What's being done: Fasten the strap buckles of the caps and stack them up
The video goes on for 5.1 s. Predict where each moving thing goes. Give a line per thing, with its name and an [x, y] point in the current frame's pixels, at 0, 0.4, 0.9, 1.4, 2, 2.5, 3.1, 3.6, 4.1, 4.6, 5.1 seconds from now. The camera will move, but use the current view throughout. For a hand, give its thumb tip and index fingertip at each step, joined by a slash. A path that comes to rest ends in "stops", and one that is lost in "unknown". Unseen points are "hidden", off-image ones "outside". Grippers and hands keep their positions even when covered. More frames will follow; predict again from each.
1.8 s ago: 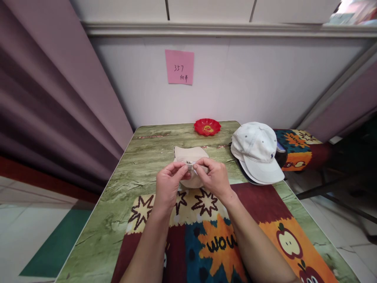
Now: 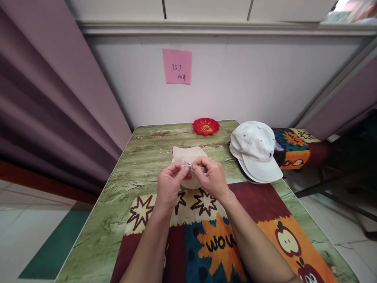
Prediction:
left hand: [191, 168]/[188, 167] [182, 166]/[180, 165] [188, 167]/[186, 167] [187, 168]/[185, 167] [173, 162]/[170, 163] [178, 165]/[175, 164] [186, 172]/[185, 158] [173, 172]/[175, 170] [175, 174]/[178, 172] [175, 173]/[176, 173] [177, 176]/[175, 178]
right hand: [194, 167]/[193, 170] [195, 167]/[193, 168] [194, 168]/[192, 171] [196, 167]/[194, 170] [195, 178]/[202, 151] [191, 177]/[194, 156] [190, 171]/[187, 169] [197, 171]/[196, 174] [198, 162]/[199, 171] [198, 162]/[199, 172] [195, 177]/[197, 178]

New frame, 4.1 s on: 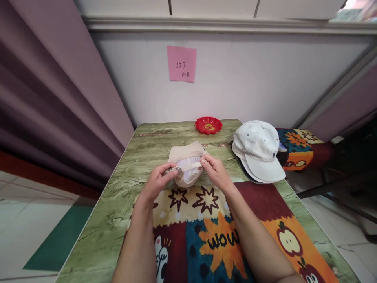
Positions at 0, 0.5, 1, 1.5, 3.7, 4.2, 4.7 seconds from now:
beige baseball cap: [187, 163] [188, 164] [188, 164] [188, 164] [186, 194] [186, 182] [186, 171]
left hand: [179, 171]/[180, 170] [178, 170]/[179, 170] [180, 174]/[177, 175] [161, 162]/[164, 157] unknown
right hand: [201, 160]/[202, 169] [201, 160]/[202, 170] [198, 174]/[200, 176] [220, 155]/[210, 149] [206, 159]/[190, 162] [198, 158]/[187, 161] [205, 158]/[192, 158]

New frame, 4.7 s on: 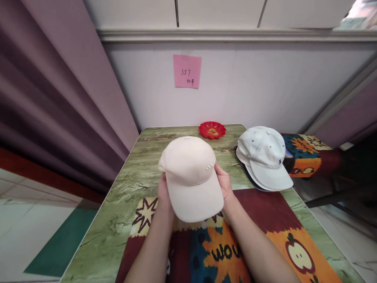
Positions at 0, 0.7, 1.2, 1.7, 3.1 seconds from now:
beige baseball cap: [191, 177] [193, 180] [203, 195] [195, 197] [197, 155]
left hand: [164, 165]/[179, 159] [168, 162]/[178, 154] [170, 178]/[173, 173] [163, 168]/[173, 158] [157, 168]/[171, 159]
right hand: [210, 163]/[197, 163] [216, 160]/[208, 158] [227, 174]/[227, 170] unknown

